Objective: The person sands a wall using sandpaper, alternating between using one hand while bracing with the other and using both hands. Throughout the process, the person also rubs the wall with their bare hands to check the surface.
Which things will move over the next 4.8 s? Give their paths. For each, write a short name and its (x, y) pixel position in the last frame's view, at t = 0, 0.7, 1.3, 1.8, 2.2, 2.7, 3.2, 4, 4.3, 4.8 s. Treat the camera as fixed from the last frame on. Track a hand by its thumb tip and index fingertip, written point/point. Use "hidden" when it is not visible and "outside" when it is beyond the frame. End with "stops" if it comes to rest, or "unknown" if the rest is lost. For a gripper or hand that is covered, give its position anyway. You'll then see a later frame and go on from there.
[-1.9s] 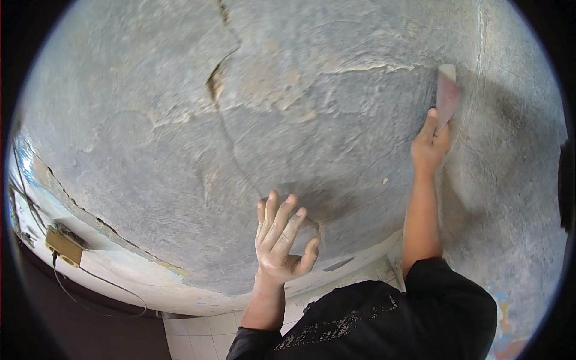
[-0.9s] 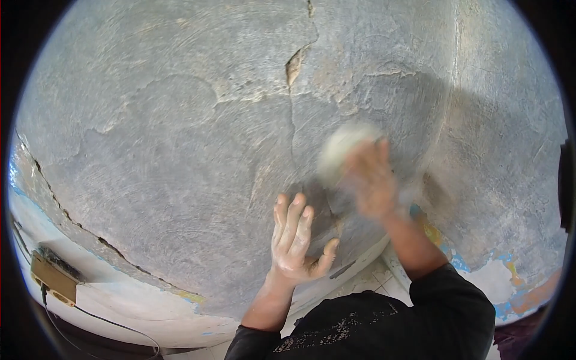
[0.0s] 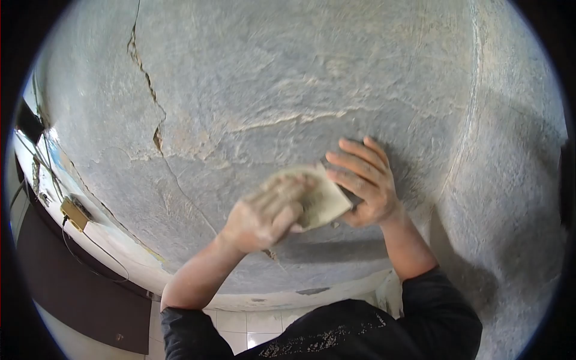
sheet of sandpaper with cream backing: (308, 198) (266, 113) (301, 156) (300, 201) (281, 175) (271, 208) (263, 194) (276, 226) (186, 80) (223, 100)
left hand: (310, 220)/(294, 201) (265, 149)/(274, 114) (283, 164)/(302, 148) (288, 202)/(303, 186) (260, 178)/(284, 159) (253, 201)/(280, 191) (252, 197)/(267, 187) (264, 216)/(287, 205) (193, 129)/(204, 95) (222, 148)/(233, 114)
right hand: (330, 198)/(327, 173) (376, 180)/(370, 170) (381, 182)/(374, 175) (378, 178)/(373, 170) (342, 96)/(358, 44) (333, 83)/(353, 31) (324, 87)/(354, 31) (324, 97)/(360, 43) stops

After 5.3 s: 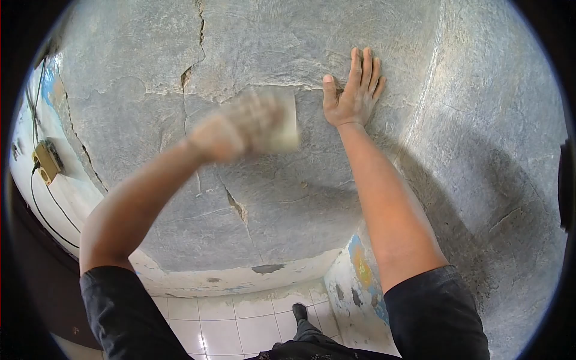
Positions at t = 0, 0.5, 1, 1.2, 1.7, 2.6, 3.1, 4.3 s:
sheet of sandpaper with cream backing: (272, 120) (271, 146) (266, 175) (255, 59) (236, 33) (250, 77) (259, 142) (238, 73)
left hand: (247, 127)/(269, 115) (248, 140)/(269, 124) (253, 162)/(278, 151) (239, 94)/(260, 69) (234, 72)/(252, 47) (227, 105)/(250, 78) (243, 142)/(261, 125) (241, 112)/(262, 96)

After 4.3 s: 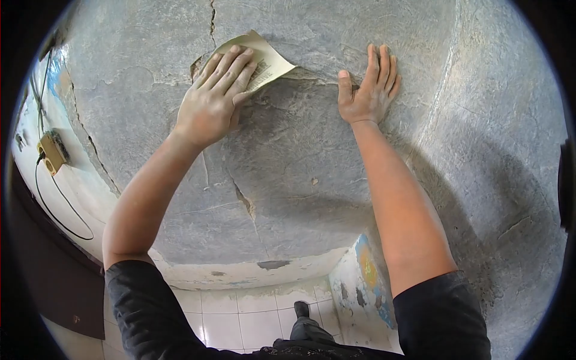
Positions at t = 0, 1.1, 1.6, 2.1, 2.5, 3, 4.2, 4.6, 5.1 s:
sheet of sandpaper with cream backing: (250, 65) (272, 177) (278, 135) (276, 128) (277, 140) (279, 101) (277, 151) (284, 171) (279, 125)
left hand: (252, 104)/(274, 89) (256, 171)/(277, 163) (259, 139)/(281, 130) (260, 136)/(278, 124) (259, 145)/(281, 135) (259, 115)/(284, 103) (257, 145)/(283, 135) (270, 166)/(293, 159) (261, 131)/(287, 118)

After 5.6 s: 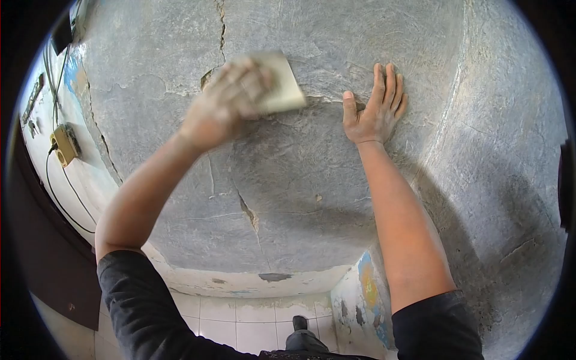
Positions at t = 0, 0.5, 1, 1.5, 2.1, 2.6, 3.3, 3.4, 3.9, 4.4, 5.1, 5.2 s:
sheet of sandpaper with cream backing: (269, 85) (267, 55) (285, 105) (275, 185) (291, 125) (324, 64) (314, 154) (327, 133) (346, 97) (327, 120) (246, 138) (337, 109)
left hand: (249, 105)/(274, 84) (245, 81)/(273, 57) (258, 122)/(292, 108) (256, 190)/(285, 184) (268, 127)/(300, 116) (309, 90)/(331, 73) (284, 138)/(308, 94) (269, 141)/(291, 95) (195, 160)/(204, 119) (181, 168)/(174, 130) (194, 176)/(186, 146) (197, 181)/(191, 153)
right hand: (346, 93)/(378, 65) (343, 98)/(377, 67) (342, 103)/(375, 71) (341, 102)/(375, 70) (346, 103)/(376, 72) (366, 139)/(372, 99) (315, 164)/(308, 146) (327, 141)/(324, 122) (318, 108)/(334, 90) (312, 129)/(337, 123) (243, 160)/(241, 134) (307, 124)/(327, 103)

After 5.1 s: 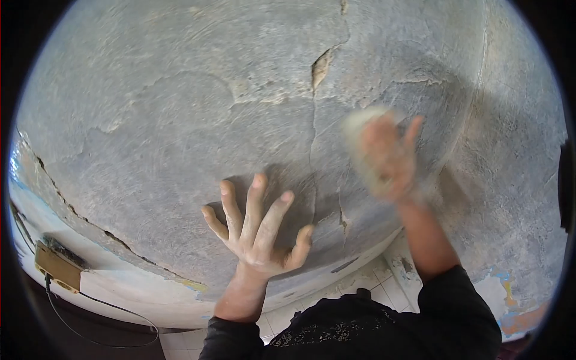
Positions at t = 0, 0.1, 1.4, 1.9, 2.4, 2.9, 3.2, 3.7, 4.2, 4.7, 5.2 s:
sheet of sandpaper with cream backing: (371, 146) (453, 96) (462, 56) (412, 90) (380, 122) (373, 171) (456, 59) (453, 91) (423, 129) (384, 145) (320, 184)
left hand: (309, 224)/(282, 187) (321, 228)/(300, 194) (363, 182)/(340, 153) (319, 207)/(272, 178) (312, 240)/(269, 207) (342, 225)/(309, 183) (363, 202)/(326, 161) (379, 171)/(346, 143) (380, 167)/(348, 141) (376, 233)/(349, 188) (318, 266)/(289, 212)
right hand: (375, 176)/(363, 143) (427, 114)/(430, 86) (440, 83)/(448, 62) (407, 125)/(395, 107) (382, 124)/(373, 97) (381, 176)/(365, 170) (450, 80)/(452, 59) (458, 97)/(458, 81) (428, 141)/(423, 130) (397, 151)/(385, 141) (339, 198)/(317, 186)

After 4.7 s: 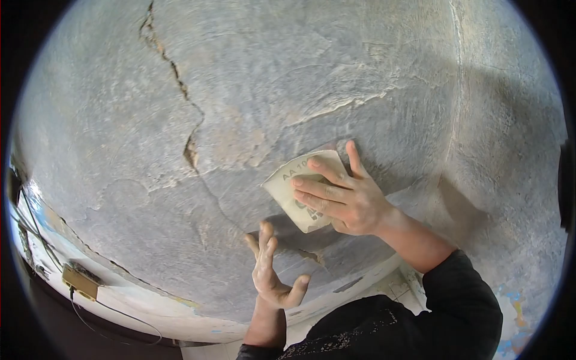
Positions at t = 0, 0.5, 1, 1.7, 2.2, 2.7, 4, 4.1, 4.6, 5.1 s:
sheet of sandpaper with cream backing: (306, 189) (245, 232) (268, 187) (418, 119) (402, 159) (374, 201) (262, 260) (281, 244) (394, 181) (446, 163)
left hand: (308, 275)/(267, 236) (249, 298)/(230, 252) (251, 305)/(243, 267) (315, 282)/(309, 243) (371, 255)/(367, 226) (363, 256)/(359, 233) (260, 316)/(257, 280) (261, 317)/(260, 282) (302, 297)/(308, 266) (362, 261)/(362, 239)
right hand: (327, 192)/(303, 186) (264, 243)/(241, 233) (294, 201)/(261, 191) (400, 146)/(407, 122) (395, 190)/(397, 164) (385, 211)/(382, 192) (280, 268)/(274, 249) (282, 267)/(272, 248) (377, 207)/(383, 188) (429, 177)/(430, 163)

